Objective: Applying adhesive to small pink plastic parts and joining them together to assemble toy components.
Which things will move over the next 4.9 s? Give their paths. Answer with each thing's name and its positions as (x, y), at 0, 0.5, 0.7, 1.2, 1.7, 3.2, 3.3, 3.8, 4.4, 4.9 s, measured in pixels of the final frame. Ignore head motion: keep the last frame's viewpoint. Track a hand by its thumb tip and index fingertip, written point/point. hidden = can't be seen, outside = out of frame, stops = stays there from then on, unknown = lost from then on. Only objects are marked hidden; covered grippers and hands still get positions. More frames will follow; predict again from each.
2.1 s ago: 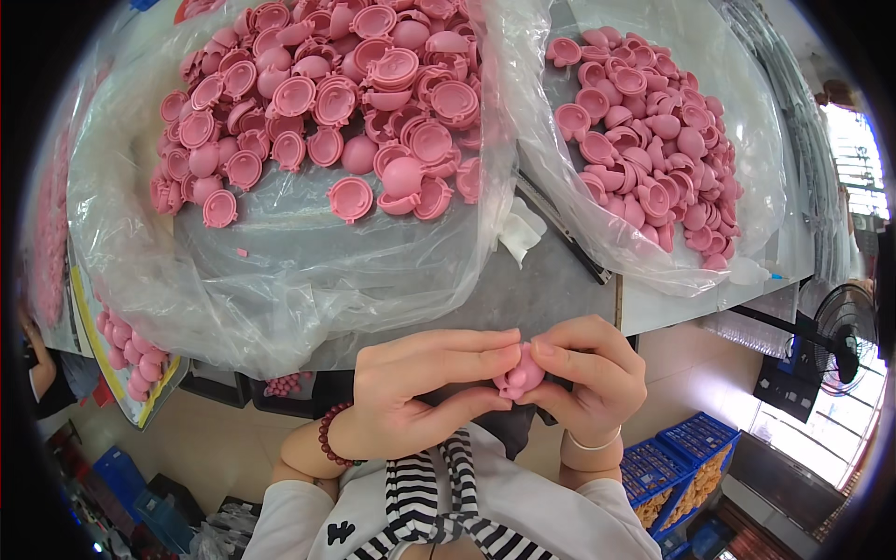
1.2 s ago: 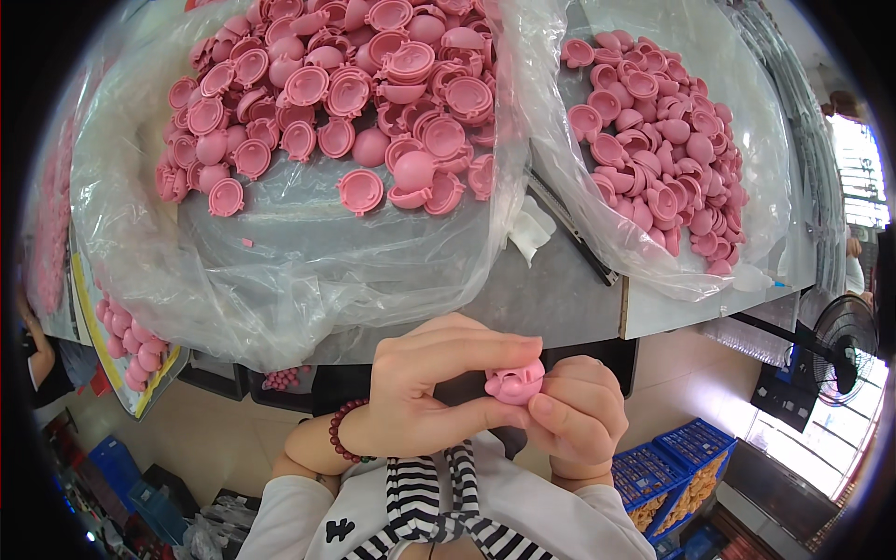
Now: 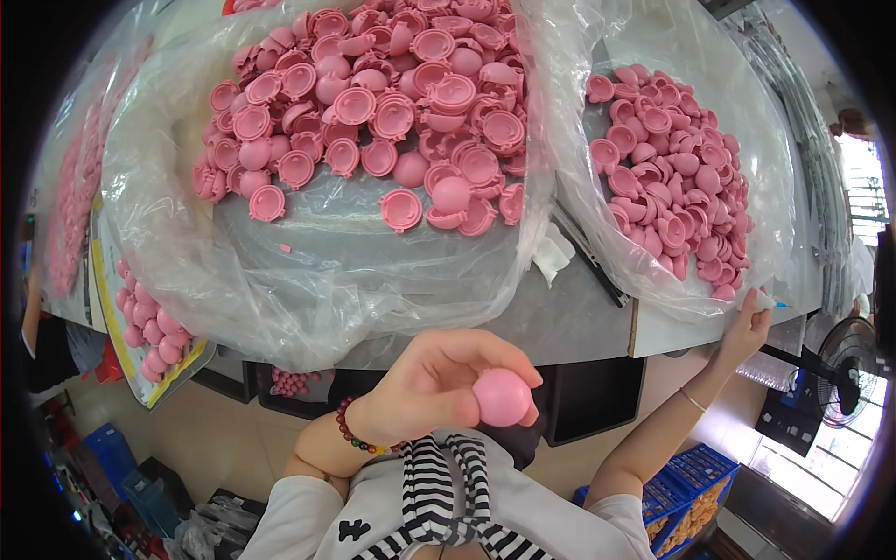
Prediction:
pink plastic ball toy: (500, 396) (153, 326) hidden hidden hidden hidden hidden hidden hidden hidden
glue bottle with blue nozzle: (759, 300) (731, 353) (688, 358) (651, 390) (668, 394) (648, 418) (643, 426) (739, 362) (758, 301) (758, 301)
pink plastic half shell with tabs: (267, 203) (267, 203) (283, 195) (286, 282) (494, 392) (517, 378) (512, 374) (522, 380) (530, 395) (528, 380)
left hand: (469, 422)/(519, 375) (179, 272)/(157, 251) (287, 222)/(278, 195) (299, 281)/(302, 261) (510, 391)/(520, 371) (502, 405)/(523, 344) (499, 401)/(513, 342) (498, 383)/(519, 322) (504, 397)/(536, 352) (510, 417)/(524, 342)
right hand: (759, 297)/(765, 297) (740, 352)/(743, 324) (687, 376)/(703, 318) (646, 418)/(644, 338) (648, 436)/(672, 374) (610, 509)/(626, 395) (595, 499)/(616, 400) (744, 374)/(760, 356) (761, 311)/(783, 319) (715, 270)/(722, 247)

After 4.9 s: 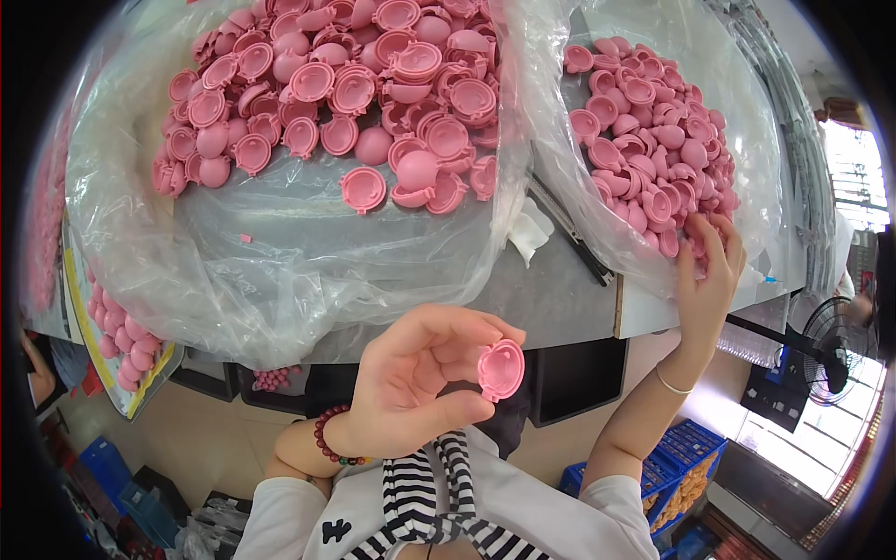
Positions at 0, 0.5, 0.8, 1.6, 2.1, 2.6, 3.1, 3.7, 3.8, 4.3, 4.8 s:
glue bottle with blue nozzle: (750, 277) (750, 277) (750, 277) (750, 277) (750, 277) (750, 277) (750, 273) (656, 333) (651, 333) (638, 367) (581, 389)
pink plastic half shell with tabs: (501, 370) (498, 361) (494, 356) (527, 372) (517, 382) (449, 411) (459, 382) (122, 333) hidden hidden hidden
pink plastic dome cap: hidden (640, 296) (544, 298) (538, 361) (522, 372) (454, 403) (463, 376) (124, 326) hidden hidden hidden
pink plastic half shell with tabs: (363, 188) (363, 188) (363, 188) (363, 188) (363, 188) (363, 188) (363, 188) (363, 188) (363, 188) (366, 220) (505, 370)
left hand: (484, 412)/(493, 330) (466, 376)/(498, 312) (477, 394)/(487, 315) (501, 391)/(522, 336) (516, 413)/(528, 340) (420, 451)/(491, 378) (427, 402)/(489, 344) (150, 324)/(124, 301) (111, 299)/(92, 277) (394, 292)/(382, 269) (496, 405)/(497, 327)
right hand: (696, 243)/(702, 220) (632, 306)/(656, 280) (551, 322)/(558, 288) (514, 376)/(545, 350) (523, 384)/(539, 384) (708, 347)/(721, 339) (739, 268)/(739, 269) (660, 351)/(663, 291) (652, 353)/(651, 290) (648, 396)/(629, 327) (578, 420)/(542, 359)

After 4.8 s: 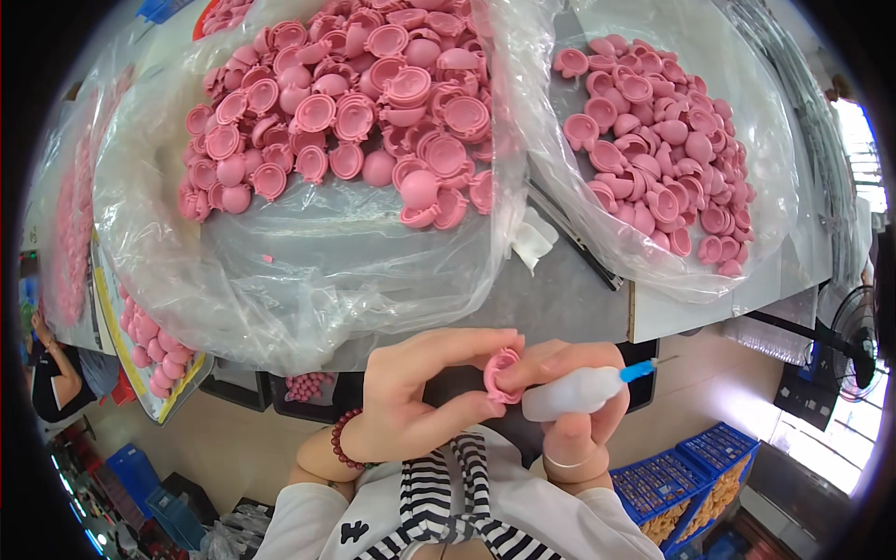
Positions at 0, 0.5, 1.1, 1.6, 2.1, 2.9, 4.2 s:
glue bottle with blue nozzle: (574, 393) (625, 426) (603, 464) (593, 454) (605, 459) (601, 456) (595, 446)
left hand: (501, 410)/(502, 335) (473, 417)/(486, 344) (478, 412)/(492, 348) unknown
right hand: (576, 425)/(541, 364) (587, 453)/(631, 386) (579, 536)/(586, 413) (581, 530)/(582, 411) (586, 530)/(584, 413) (566, 516)/(573, 407) (579, 522)/(577, 400)

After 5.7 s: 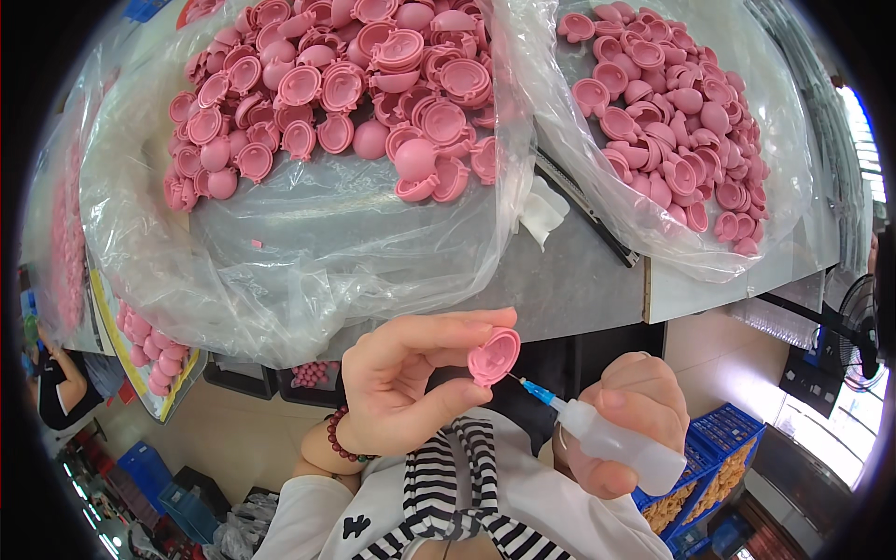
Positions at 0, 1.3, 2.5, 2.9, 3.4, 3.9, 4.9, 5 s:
glue bottle with blue nozzle: (623, 445) (746, 247) hidden hidden hidden hidden (777, 304) (774, 323)
pink plastic half shell with tabs: (494, 356) (480, 315) (445, 292) (446, 294) (448, 297) (448, 298) (445, 291) (446, 291)
green and orange lighter: hidden hidden (791, 260) (786, 257) hidden hidden (777, 249) (777, 249)
left hand: (480, 393)/(480, 330) (465, 338)/(468, 256) (422, 314)/(440, 229) (419, 314)/(439, 227) (423, 317)/(441, 232) (423, 317)/(442, 232) (424, 316)/(441, 224) (423, 315)/(441, 224)
right hand: (606, 515)/(603, 394) (770, 217)/(774, 207) (805, 274)/(790, 261) (799, 264)/(784, 260) unknown

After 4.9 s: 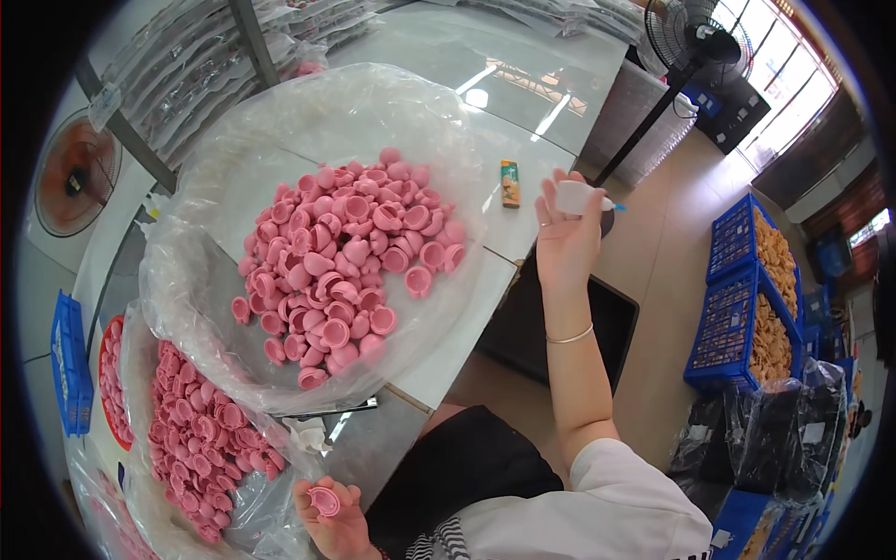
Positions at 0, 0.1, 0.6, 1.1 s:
glue bottle with blue nozzle: (578, 199) (601, 207) (515, 385) (455, 455)
pink plastic half shell with tabs: (323, 500) (325, 499) (352, 487) (352, 504)
left hand: (319, 519)/(297, 473) (319, 519)/(297, 473) (360, 507)/(331, 474) (374, 519)/(329, 495)
right hand: (589, 192)/(567, 181) (623, 203)/(596, 185) (508, 412)/(474, 372) (432, 506)/(386, 454)

